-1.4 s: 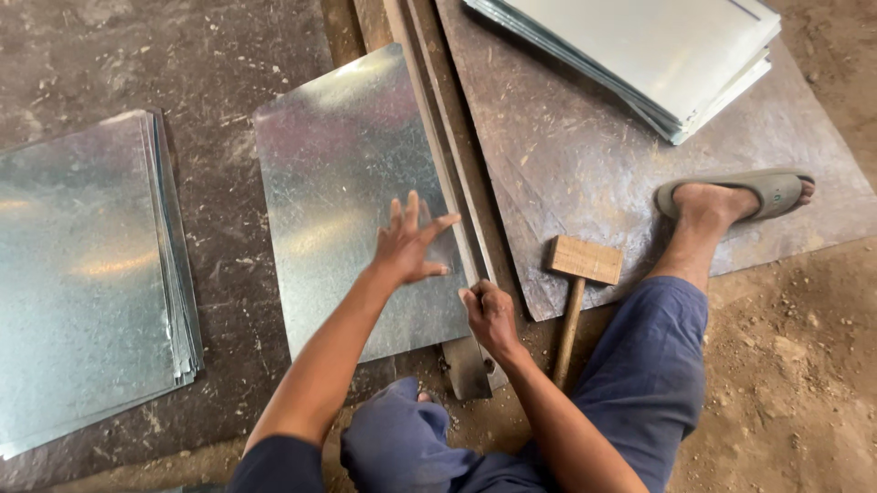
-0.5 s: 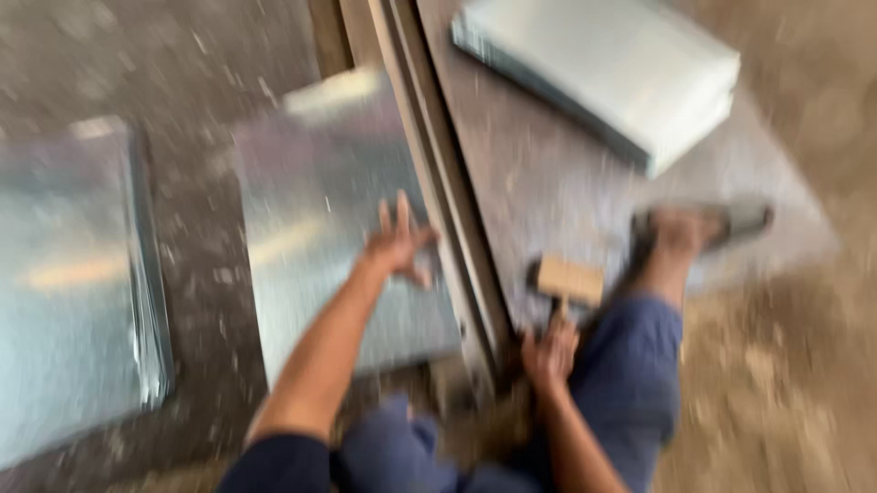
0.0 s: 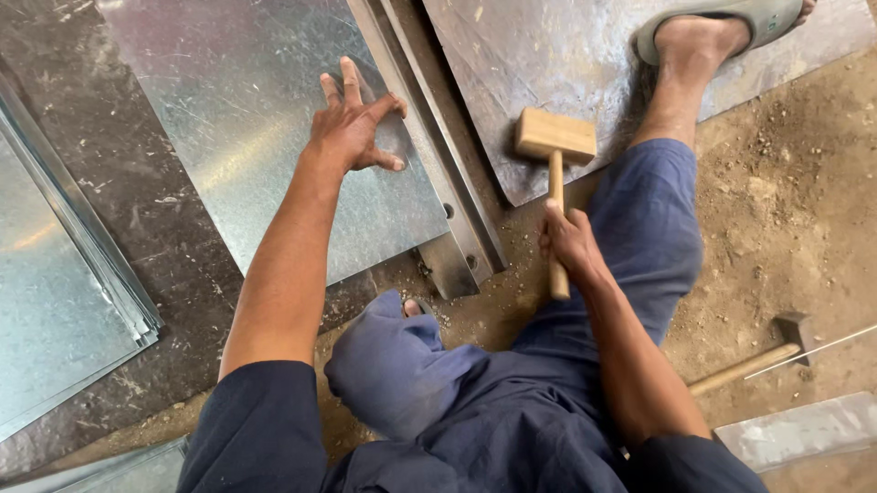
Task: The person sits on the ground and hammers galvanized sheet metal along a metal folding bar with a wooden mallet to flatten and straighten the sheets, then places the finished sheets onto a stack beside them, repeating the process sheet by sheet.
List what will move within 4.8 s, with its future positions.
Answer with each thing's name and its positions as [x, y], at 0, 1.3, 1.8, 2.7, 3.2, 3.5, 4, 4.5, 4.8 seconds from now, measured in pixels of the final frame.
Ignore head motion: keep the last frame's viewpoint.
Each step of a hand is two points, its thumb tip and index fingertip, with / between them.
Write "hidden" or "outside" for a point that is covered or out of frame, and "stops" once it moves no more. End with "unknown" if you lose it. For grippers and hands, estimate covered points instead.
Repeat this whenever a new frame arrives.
wooden mallet: [556, 153] [488, 146] [500, 206] [660, 166] [531, 176] [540, 171] [833, 94] [476, 128] [441, 5]
left hand: [399, 168]/[403, 106] [396, 170]/[398, 102] [396, 170]/[396, 104] [394, 175]/[396, 110] [394, 175]/[396, 107] [393, 172]/[396, 107] [403, 184]/[404, 120] [378, 35]/outside [373, 44]/[322, 1]
right hand: [543, 204]/[539, 227] [519, 247]/[518, 262] [528, 288]/[526, 303] [559, 270]/[540, 294] [533, 277]/[530, 306] [531, 278]/[525, 307] [639, 153]/[632, 188] [490, 202]/[496, 228] [463, 100]/[472, 130]

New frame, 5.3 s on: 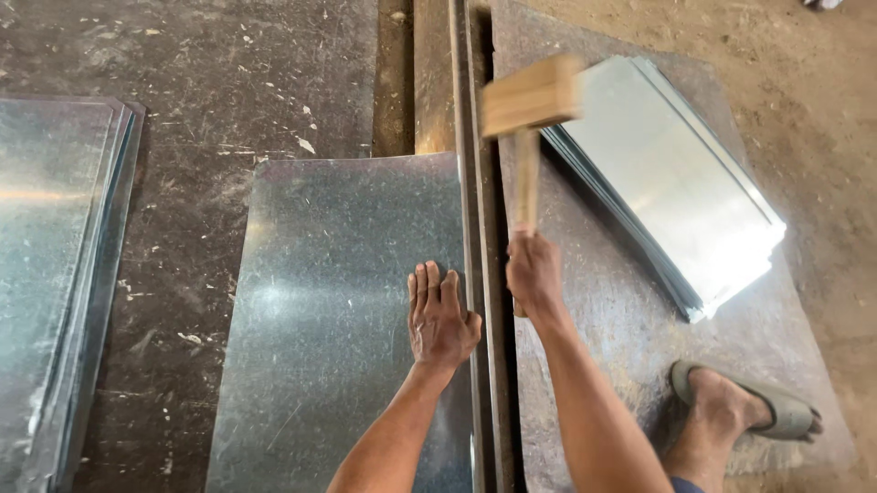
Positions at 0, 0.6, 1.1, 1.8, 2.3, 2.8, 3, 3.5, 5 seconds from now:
wooden mallet: [529, 116] [524, 173] [516, 228] [521, 163] [682, 158] [529, 171] [510, 157] [539, 234] outside
galvanized metal sheet: [351, 322] [351, 322] [350, 323] [349, 322] [350, 322] [350, 323] [350, 327] [352, 340] [349, 329]
left hand: [466, 310]/[448, 269] [464, 311]/[450, 271] [464, 310]/[453, 280] [463, 309]/[454, 290] [463, 310]/[455, 290] [466, 309]/[456, 288] [465, 309]/[454, 289] [443, 305]/[434, 280] [428, 315]/[431, 289]
right hand: [517, 228]/[510, 258] [525, 285]/[523, 315] [539, 333]/[530, 355] [536, 258]/[525, 278] [554, 240]/[533, 257] [522, 247]/[510, 274] [526, 245]/[515, 268] [534, 339]/[523, 368] outside

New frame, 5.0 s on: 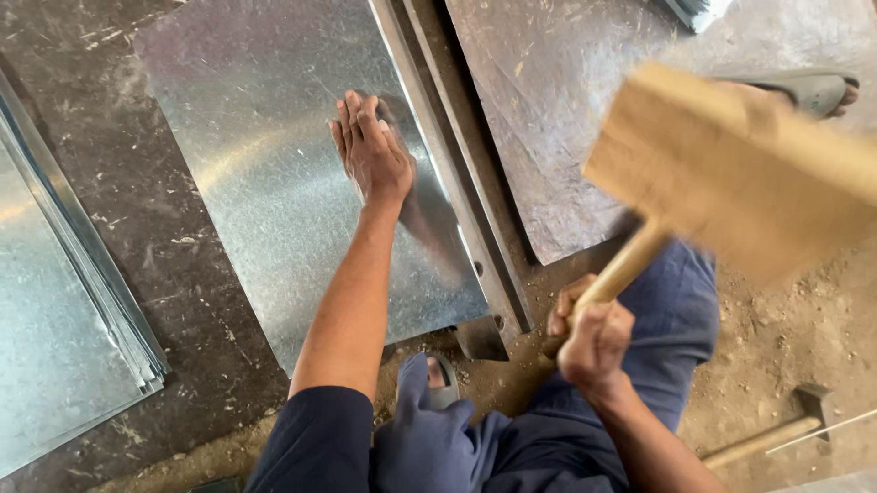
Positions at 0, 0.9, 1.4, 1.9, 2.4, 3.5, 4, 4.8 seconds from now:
wooden mallet: [713, 192] [520, 266] [691, 133] [477, 60] outside [567, 35] [634, 149] [553, 239]
galvanized metal sheet: [308, 171] [310, 163] [310, 165] [313, 170] [314, 171] [309, 162] [313, 179] [325, 203]
left hand: [380, 127]/[371, 97] [385, 121]/[371, 94] [387, 121]/[371, 86] [387, 117]/[372, 83] [387, 118]/[370, 85] [391, 116]/[374, 83] stops
right hand: [568, 286]/[555, 303] [562, 351]/[560, 374] [552, 258]/[540, 272] [516, 179]/[505, 193] [500, 97]/[492, 133] [537, 162]/[520, 185] [579, 268]/[557, 285] [585, 317]/[575, 341]

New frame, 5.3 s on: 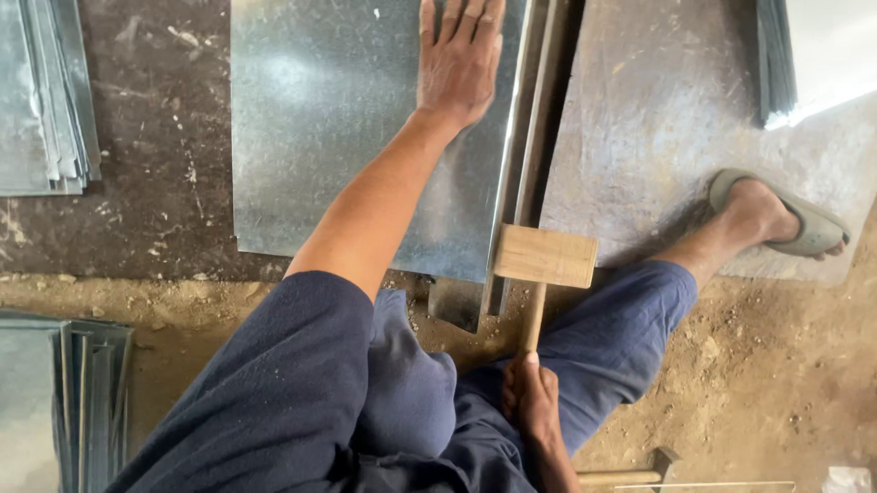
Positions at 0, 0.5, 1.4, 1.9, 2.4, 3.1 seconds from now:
wooden mallet: [543, 271] [558, 252] [582, 174] [722, 157] [702, 90] [750, 43]
galvanized metal sheet: [370, 110] [370, 92] [379, 89] [381, 86] stops
left hand: [496, 40]/outside [512, 46]/outside [503, 82]/[508, 28] [503, 75]/[507, 21] [502, 75]/[507, 24] [527, 77]/outside
right hand: [544, 353]/[520, 372] [557, 335]/[533, 355] [580, 263]/[552, 283] [602, 216]/[570, 226] [599, 169]/[574, 181] [637, 126]/[601, 138]

